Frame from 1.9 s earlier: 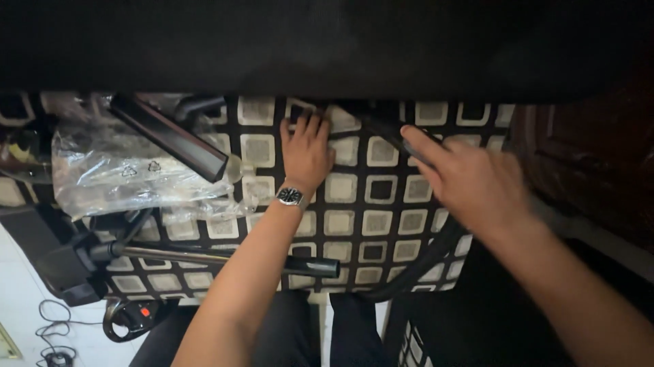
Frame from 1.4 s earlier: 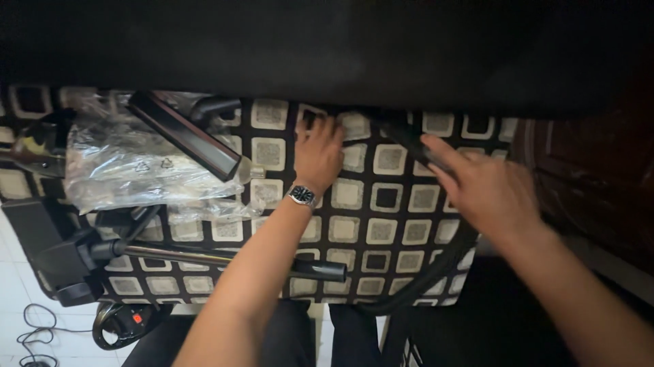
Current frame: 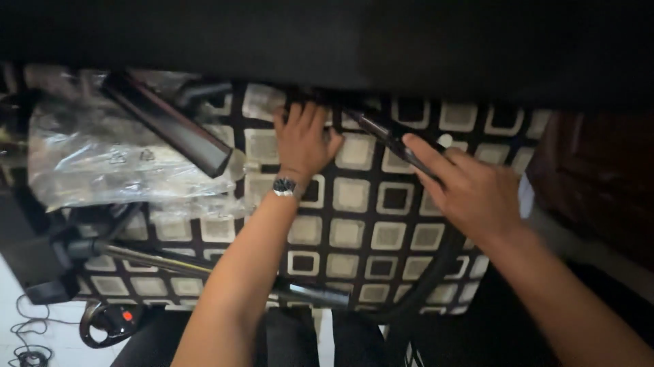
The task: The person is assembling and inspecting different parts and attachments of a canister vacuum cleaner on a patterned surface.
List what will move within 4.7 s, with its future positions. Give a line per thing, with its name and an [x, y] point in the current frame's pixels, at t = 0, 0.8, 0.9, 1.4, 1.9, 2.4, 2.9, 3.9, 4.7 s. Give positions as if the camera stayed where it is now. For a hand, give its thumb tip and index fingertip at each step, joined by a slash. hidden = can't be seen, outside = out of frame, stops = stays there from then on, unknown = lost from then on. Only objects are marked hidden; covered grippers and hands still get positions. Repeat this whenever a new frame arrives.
black vacuum hose with handle and crevice nozzle: [411, 153] [369, 160] [369, 170] [372, 178] [374, 152] [354, 204] [357, 192] [389, 145] [387, 141]
right hand: [415, 177]/[405, 143] [368, 193]/[365, 157] [366, 189]/[369, 154] [359, 192]/[360, 158] [359, 144]/[354, 122] [340, 213]/[346, 173] [342, 210]/[345, 176] [376, 142]/[369, 120] [373, 149]/[365, 122]

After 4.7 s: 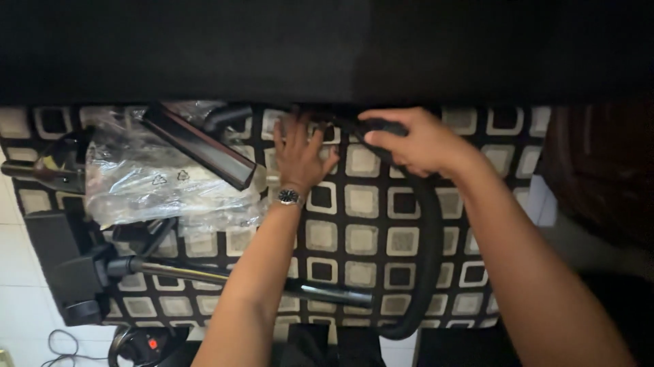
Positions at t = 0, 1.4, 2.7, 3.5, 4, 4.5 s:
black vacuum hose with handle and crevice nozzle: [380, 133] [393, 140] [394, 140] [362, 151] [377, 140] [380, 139]
right hand: [369, 138]/[360, 119] [381, 152]/[380, 124] [385, 153]/[388, 126] [342, 155]/[336, 127] [365, 153]/[354, 127] [367, 154]/[354, 124]

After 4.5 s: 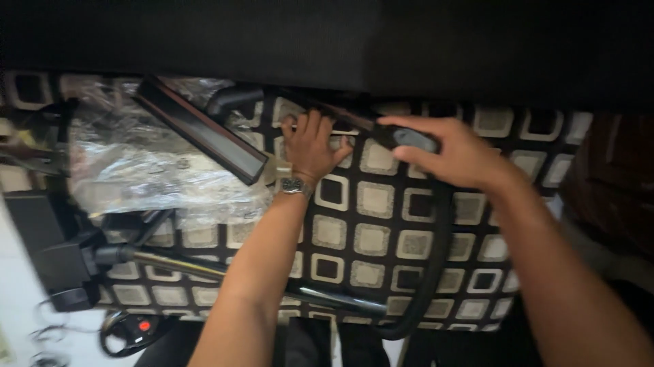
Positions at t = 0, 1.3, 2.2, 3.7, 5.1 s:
black vacuum hose with handle and crevice nozzle: [409, 140] [397, 128] [425, 137] [373, 122] [450, 171]
left hand: [349, 138]/[332, 121] [343, 137]/[324, 123] [348, 138]/[331, 124] [347, 139]/[328, 125] [324, 131]/[316, 112]
right hand: [392, 156]/[379, 121] [376, 143]/[364, 113] [409, 148]/[399, 120] [356, 133]/[357, 105] [431, 184]/[421, 146]

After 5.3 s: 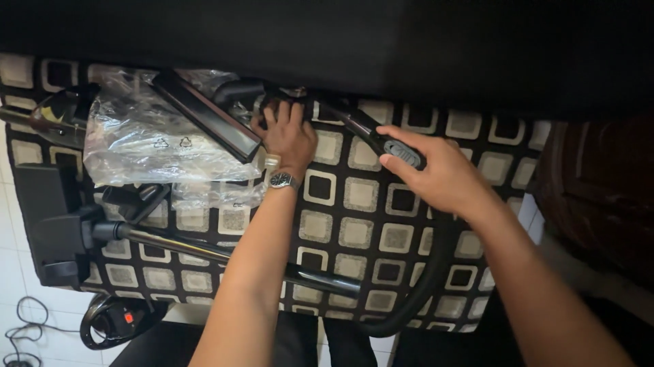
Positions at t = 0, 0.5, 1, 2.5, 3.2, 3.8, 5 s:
black vacuum hose with handle and crevice nozzle: [399, 154] [389, 152] [412, 163] [386, 155] [397, 163] [411, 178] [425, 192]
left hand: [305, 124]/[300, 108] [308, 124]/[301, 108] [310, 127]/[301, 89] [309, 126]/[302, 105] [310, 118]/[299, 90] [299, 86]/[283, 82] [329, 132]/[326, 103]
right hand: [381, 159]/[381, 128] [373, 153]/[372, 128] [394, 166]/[394, 142] [365, 159]/[373, 134] [380, 171]/[383, 143] [395, 183]/[395, 150] [414, 201]/[408, 169]

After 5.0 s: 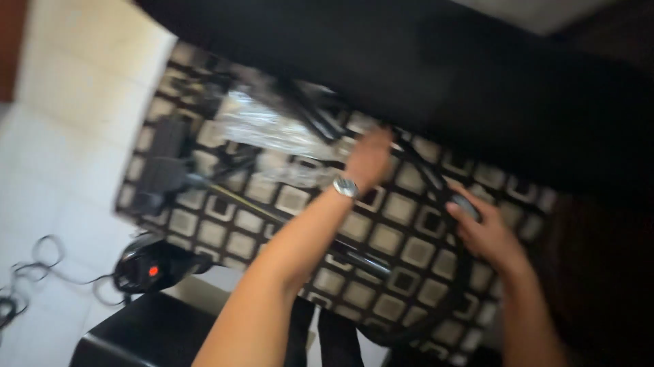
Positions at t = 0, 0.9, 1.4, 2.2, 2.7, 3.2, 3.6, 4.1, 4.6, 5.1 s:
black vacuum hose with handle and crevice nozzle: [460, 206] [432, 150] [430, 158] [407, 163] [408, 160] [424, 164] [436, 168] [490, 187] [490, 184] [493, 179]
left hand: [387, 152]/[391, 131] [388, 161]/[381, 142] [387, 162]/[380, 144] [385, 168]/[377, 149] [387, 163]/[381, 145] [385, 164]/[381, 142] [390, 165]/[388, 137] [383, 159]/[387, 140] [409, 196]/[417, 151] [407, 198]/[418, 153]
right hand: [451, 209]/[448, 188] [421, 150]/[423, 140] [417, 161]/[420, 142] [397, 157]/[406, 148] [399, 154]/[410, 146] [414, 157]/[427, 153] [426, 162]/[435, 156] [482, 182]/[486, 175] [480, 178]/[487, 173] [487, 173]/[484, 167]

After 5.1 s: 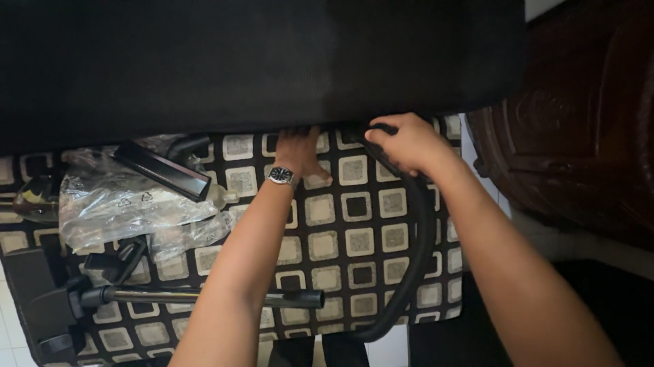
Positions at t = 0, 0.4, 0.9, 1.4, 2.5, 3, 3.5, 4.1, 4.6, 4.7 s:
black vacuum hose with handle and crevice nozzle: [381, 136] [389, 144] [393, 151] [401, 146] [411, 132] [411, 130] [420, 132] [427, 137] [438, 143] [436, 147]
thin dark stick: hidden hidden hidden hidden hidden hidden hidden hidden [273, 143] [253, 163]
left hand: [326, 181]/[316, 128] [333, 178]/[319, 124] [331, 182]/[315, 122] [330, 180]/[316, 128] [325, 176]/[313, 130] [326, 176]/[313, 123] [328, 172]/[317, 123] [308, 123]/[312, 116] [244, 141]/[248, 135] [225, 156]/[228, 148]
right hand: [369, 135]/[370, 124] [376, 147]/[378, 131] [379, 153]/[382, 139] [389, 146]/[388, 133] [399, 129]/[395, 121] [401, 128]/[397, 120] [407, 131]/[404, 119] [411, 140]/[409, 125] [428, 147]/[419, 130] [426, 149]/[419, 135]

